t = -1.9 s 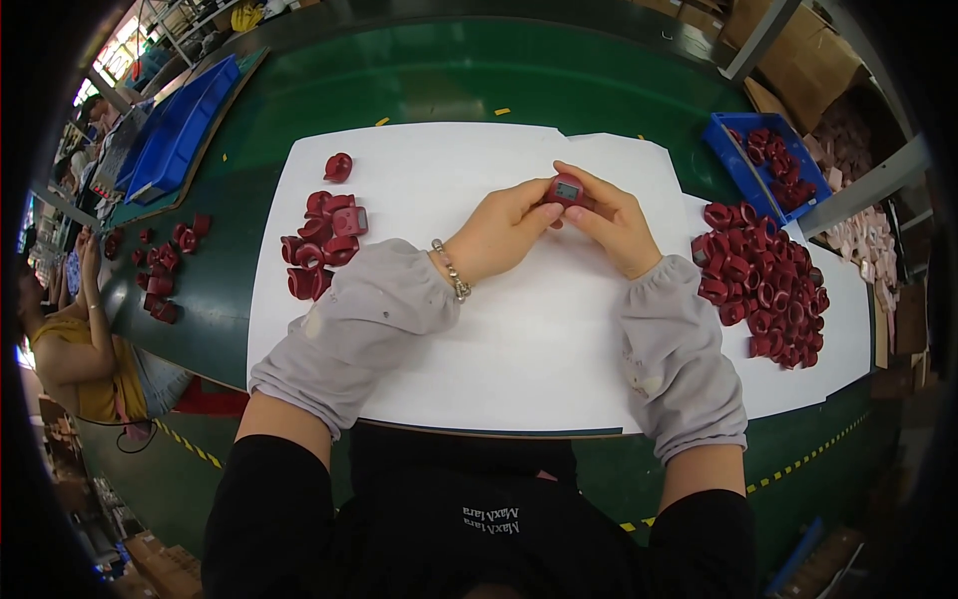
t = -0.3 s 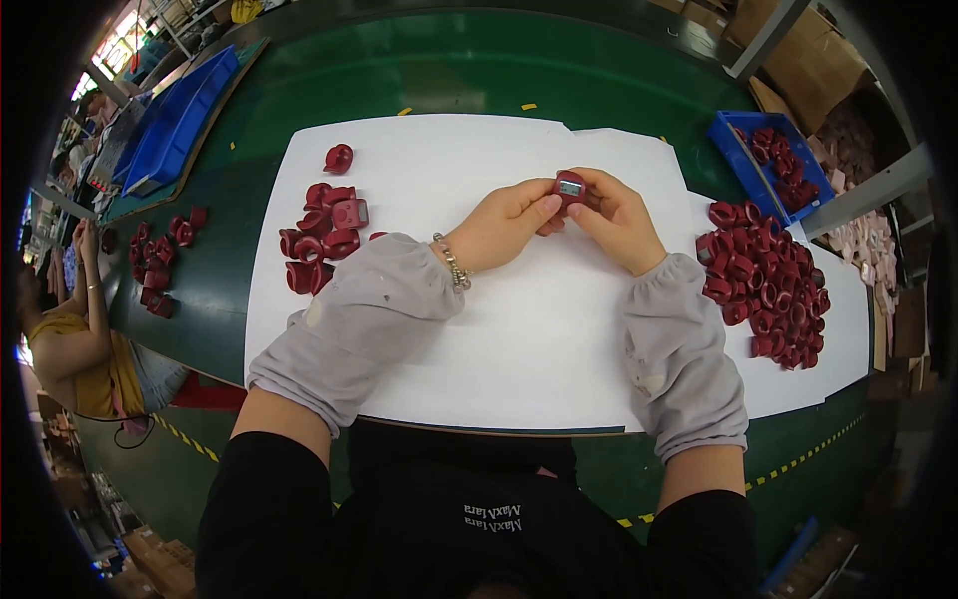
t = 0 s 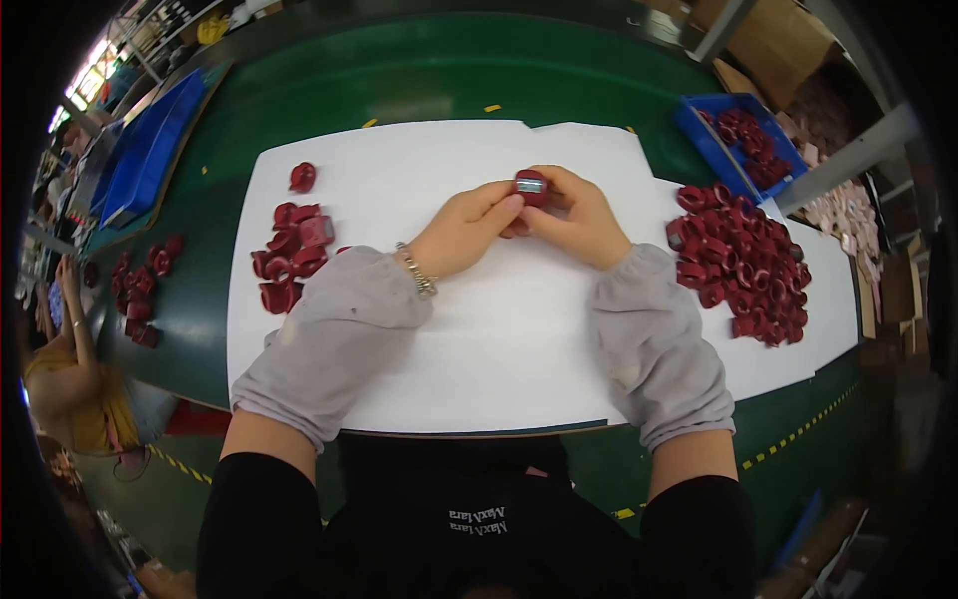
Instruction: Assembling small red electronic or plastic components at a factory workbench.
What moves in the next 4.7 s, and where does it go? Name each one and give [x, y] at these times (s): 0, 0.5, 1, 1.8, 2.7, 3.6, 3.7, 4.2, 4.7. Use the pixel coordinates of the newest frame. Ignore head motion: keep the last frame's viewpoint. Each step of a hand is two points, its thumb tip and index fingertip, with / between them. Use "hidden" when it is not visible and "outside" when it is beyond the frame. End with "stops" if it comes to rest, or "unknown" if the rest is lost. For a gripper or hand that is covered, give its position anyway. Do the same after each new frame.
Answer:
red ring-shaped counter: [530, 187] [678, 164] hidden hidden hidden hidden hidden hidden hidden
red ring-shaped counter: hidden hidden hidden [380, 279] hidden [491, 249] stops
red ring-shaped counter: [302, 177] [302, 177] [302, 177] [353, 236] [367, 218] stops
left hand: [517, 200]/[532, 200] [515, 194]/[527, 191] [403, 157]/[384, 121] [384, 292]/[381, 268] [472, 240]/[465, 216] [477, 275]/[490, 256] [479, 276]/[491, 258] [479, 273]/[494, 252] [482, 273]/[501, 259]
right hand: [529, 213]/[524, 176] [656, 175]/[677, 150] [746, 275]/[764, 244] [487, 330]/[468, 284] [494, 258]/[499, 238] [498, 277]/[488, 227] [499, 277]/[489, 228] [500, 274]/[491, 226] [502, 275]/[490, 235]

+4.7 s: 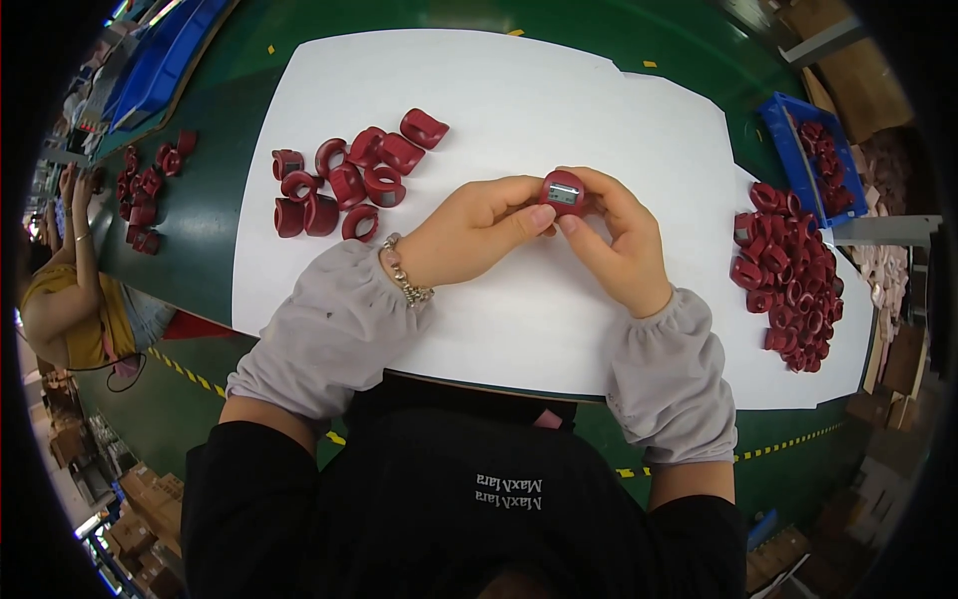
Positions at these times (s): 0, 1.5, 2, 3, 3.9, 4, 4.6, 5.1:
red ring-shaped counter: [563, 192] [565, 197] [590, 177] [747, 203] stops
red ring-shaped counter: [424, 127] [424, 127] [424, 127] [555, 185] [560, 186] [559, 186] [567, 194] [567, 195]
left hand: [546, 215]/[567, 203] [548, 221]/[568, 206] [524, 193]/[527, 160] [533, 183]/[553, 184] [544, 211]/[562, 189] [545, 212]/[563, 189] [547, 215]/[569, 199] [546, 214]/[566, 202]
right hand: [567, 222]/[562, 175] [570, 228]/[564, 180] [587, 204]/[577, 162] [562, 221]/[562, 196] [563, 221]/[561, 165] [563, 221]/[560, 166] [569, 224]/[563, 174] [566, 227]/[562, 174]

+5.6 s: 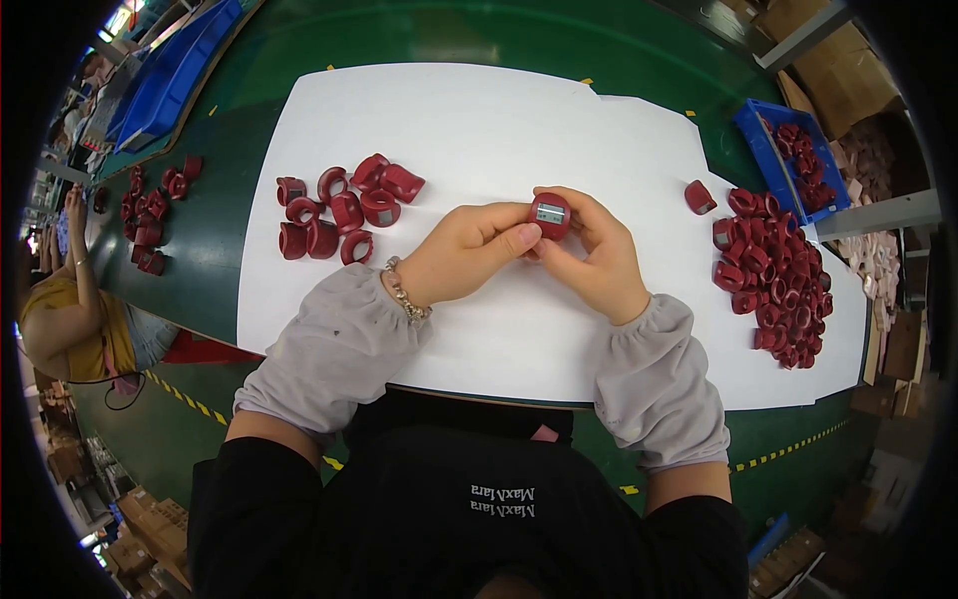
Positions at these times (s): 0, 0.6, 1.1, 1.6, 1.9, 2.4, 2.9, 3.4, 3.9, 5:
red ring-shaped counter: [549, 216] [662, 171] [706, 243] stops
red ring-shaped counter: [401, 183] [411, 183] [514, 196] [534, 224] [539, 210] [542, 212] [544, 215] [544, 214] [544, 212] [549, 219]
right hand: [539, 247]/[541, 195] [646, 183]/[623, 146] [670, 166]/[652, 142] [534, 246]/[520, 186] [545, 236]/[535, 177] [549, 245]/[538, 188] [548, 245]/[537, 190] [549, 245]/[537, 191] [550, 244]/[538, 191] [552, 246]/[539, 201]

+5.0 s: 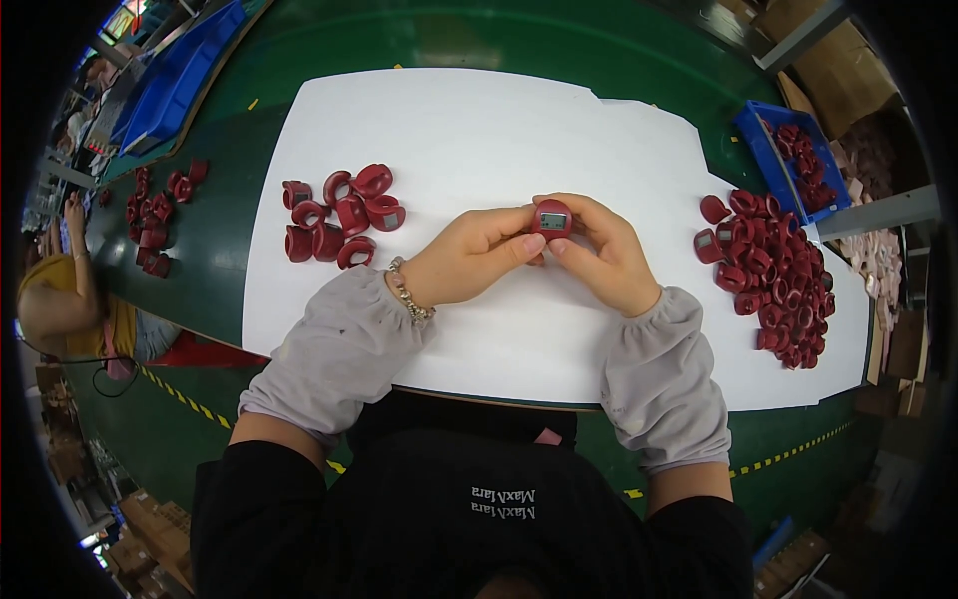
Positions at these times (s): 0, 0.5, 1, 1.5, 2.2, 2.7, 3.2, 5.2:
red ring-shaped counter: [551, 220] [549, 213] [554, 251] [593, 288] hidden hidden hidden hidden
red ring-shaped counter: [385, 213] [385, 213] [385, 213] [385, 213] [523, 192] [539, 199] [543, 202] hidden
red ring-shaped counter: [373, 180] [373, 180] [373, 180] [373, 180] [373, 180] [373, 180] [373, 180] [393, 164]
left hand: [536, 241]/[555, 231] [533, 229]/[558, 219] [537, 261]/[559, 257] [548, 305]/[561, 281] [515, 199]/[526, 194] [525, 217]/[543, 192] [529, 222]/[545, 199] [373, 173]/[385, 160]
right hand: [554, 248]/[541, 204] [544, 240]/[547, 193] [545, 281]/[554, 232] [578, 312]/[599, 267] [592, 256]/[607, 197] [544, 229]/[539, 170] [551, 230]/[542, 176] [584, 195]/[577, 155]

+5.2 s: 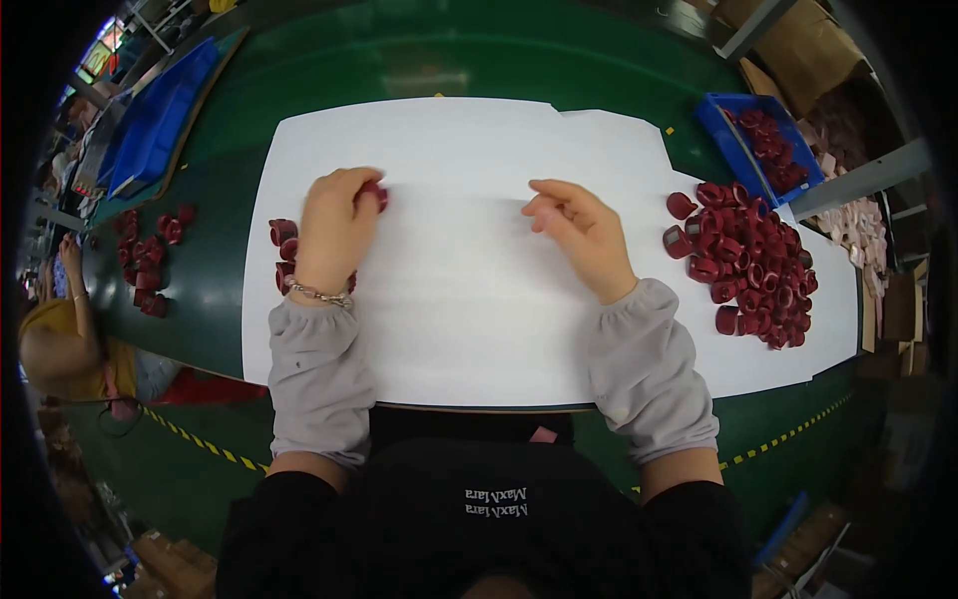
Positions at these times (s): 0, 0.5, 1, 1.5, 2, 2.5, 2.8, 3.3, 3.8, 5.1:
red ring-shaped counter: [371, 196] [521, 220] stops
left hand: [354, 205]/[364, 192] [499, 232]/[520, 223] [507, 245]/[526, 230] [507, 246]/[527, 232] [502, 240]/[527, 237] [504, 240]/[529, 238] [502, 239]/[527, 237] [499, 240]/[526, 239] [500, 238]/[526, 239] [508, 250]/[528, 232]
right hand: [551, 210]/[542, 171] [512, 252]/[507, 200] [525, 253]/[510, 201] [527, 252]/[513, 200] [525, 251]/[515, 209] [527, 250]/[517, 212] [522, 254]/[512, 211] [518, 257]/[512, 213] [518, 257]/[512, 211] [533, 252]/[515, 203]

